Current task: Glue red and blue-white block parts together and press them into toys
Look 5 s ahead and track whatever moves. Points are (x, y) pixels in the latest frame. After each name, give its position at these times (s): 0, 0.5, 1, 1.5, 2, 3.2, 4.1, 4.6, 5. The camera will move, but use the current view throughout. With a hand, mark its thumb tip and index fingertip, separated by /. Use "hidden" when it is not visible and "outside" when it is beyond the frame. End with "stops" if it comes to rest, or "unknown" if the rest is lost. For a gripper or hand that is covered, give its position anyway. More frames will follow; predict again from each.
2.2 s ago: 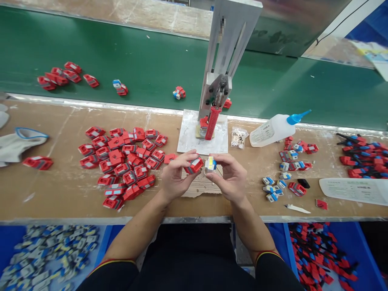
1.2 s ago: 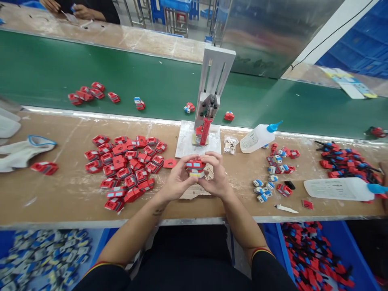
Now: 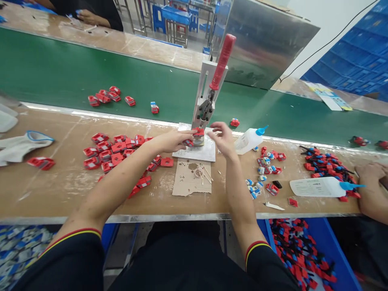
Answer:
red block part: (189, 142) (182, 145) (183, 153) (176, 142) (184, 132) (197, 134) stops
blue-white block part: hidden hidden hidden (177, 148) (183, 136) (197, 139) (198, 139) (198, 139) hidden
red and blue-white block toy: (198, 135) (227, 152) (262, 172) (230, 131) hidden (244, 118) stops
red press lever: (222, 61) (222, 61) (222, 61) (222, 61) (222, 61) (222, 61) (218, 102) (214, 117) (211, 124)
left hand: (184, 147)/(193, 146) (184, 150)/(188, 145) (186, 159)/(191, 154) (183, 151)/(182, 141) (189, 141)/(185, 127) (199, 141)/(198, 129) stops
right hand: (206, 131)/(209, 125) (231, 152)/(221, 145) (252, 171)/(231, 153) (223, 130)/(226, 124) (208, 120)/(208, 118) (215, 130)/(213, 122) (212, 111)/(214, 84) (210, 121)/(211, 100) (209, 127)/(207, 108)

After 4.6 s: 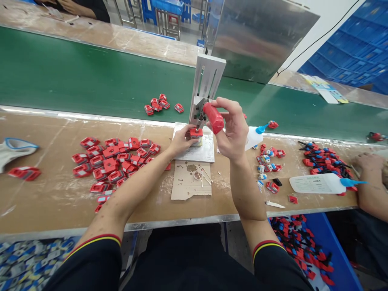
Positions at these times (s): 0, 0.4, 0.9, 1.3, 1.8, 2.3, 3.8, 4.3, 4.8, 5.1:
red press lever: (213, 117) (211, 125) (207, 133) (207, 133) (207, 133) (205, 133) (199, 134) stops
bunch of red block parts: (157, 104) (157, 104) (157, 104) (157, 104) (157, 104) (157, 104) (208, 108) (173, 111) (147, 127) (147, 140)
right hand: (209, 122)/(210, 99) (209, 128)/(206, 107) (196, 147)/(197, 132) (191, 144)/(191, 133) (190, 144)/(192, 131) (208, 129)/(200, 136) (218, 108)/(220, 105) unknown

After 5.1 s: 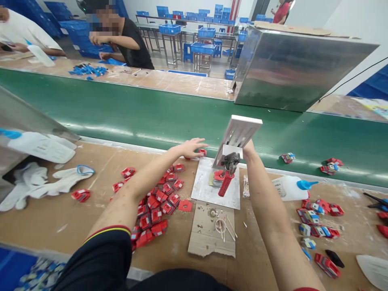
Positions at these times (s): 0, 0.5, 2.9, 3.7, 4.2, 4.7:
left hand: (201, 155)/(206, 149) (177, 161)/(181, 160) (202, 213)/(194, 196) (198, 214)/(192, 201) (197, 216)/(191, 201) (200, 217)/(192, 202)
right hand: (231, 135)/(233, 136) (241, 144)/(244, 140) (218, 243)/(218, 237) (213, 239)/(212, 235) (222, 247)/(221, 247) (213, 246)/(214, 239)

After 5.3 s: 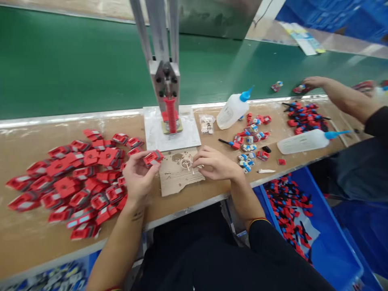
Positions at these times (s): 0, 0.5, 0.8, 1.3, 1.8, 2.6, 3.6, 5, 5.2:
red block part: (153, 158) (148, 160) (148, 163) (147, 177) (153, 185) (141, 198) hidden hidden hidden
red toy with blue and black arms: (237, 142) (237, 142) (236, 141) (233, 139) (233, 141) (192, 192) (154, 156) stops
wooden cotton swab: (193, 166) hidden hidden hidden hidden hidden (190, 161) (166, 154) (165, 154)
left hand: (158, 162)/(148, 154) (158, 161)/(149, 153) (155, 163)/(147, 159) (148, 179)/(147, 173) (154, 186)/(155, 181) (179, 200)/(187, 181) (146, 146)/(150, 151) (153, 152)/(154, 157) (152, 152)/(154, 157)
right hand: (198, 168)/(191, 170) (218, 153)/(215, 150) (242, 144)/(239, 136) (235, 143)/(234, 133) (235, 142)/(232, 139) (200, 190)/(196, 186) (187, 161)/(189, 162) (168, 153)/(177, 154) (168, 153)/(175, 154)

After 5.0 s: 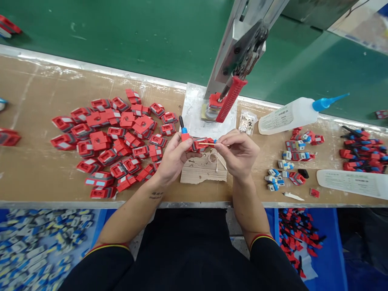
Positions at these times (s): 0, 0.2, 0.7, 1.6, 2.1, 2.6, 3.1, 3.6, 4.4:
wooden cotton swab: (209, 144) (208, 143) (206, 141) (227, 144) (220, 157) (223, 151) (208, 149) stops
right hand: (214, 144)/(220, 148) (213, 144)/(217, 147) (212, 142)/(216, 148) (233, 146)/(238, 152) (216, 157)/(219, 161) (229, 151)/(236, 156) (212, 148)/(217, 151) (213, 148)/(219, 151) (215, 148)/(221, 152)

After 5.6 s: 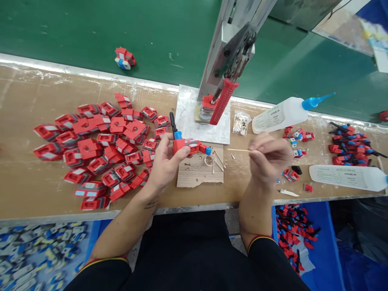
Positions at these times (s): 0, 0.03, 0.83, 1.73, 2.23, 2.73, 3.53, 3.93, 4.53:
red toy with blue and black arms: (189, 146) (188, 146) (183, 144) (187, 145) (193, 149) (192, 149) (192, 149) (181, 143) (182, 144)
wooden cotton swab: (238, 150) (243, 152) (216, 160) (217, 158) (209, 153) (207, 154) (207, 154) (218, 165) (227, 165)
left hand: (189, 145)/(181, 142) (189, 145)/(180, 142) (179, 140)/(174, 139) (186, 143)/(181, 139) (193, 149)/(186, 143) (193, 149)/(185, 143) (193, 148)/(185, 143) (179, 142)/(173, 136) (183, 147)/(174, 138)
right hand: (242, 154)/(248, 157) (243, 156)/(250, 160) (219, 163)/(220, 165) (220, 158)/(223, 162) (215, 153)/(219, 155) (211, 154)/(213, 156) (214, 153)/(217, 156) (223, 168)/(224, 172) (263, 179)/(266, 172)

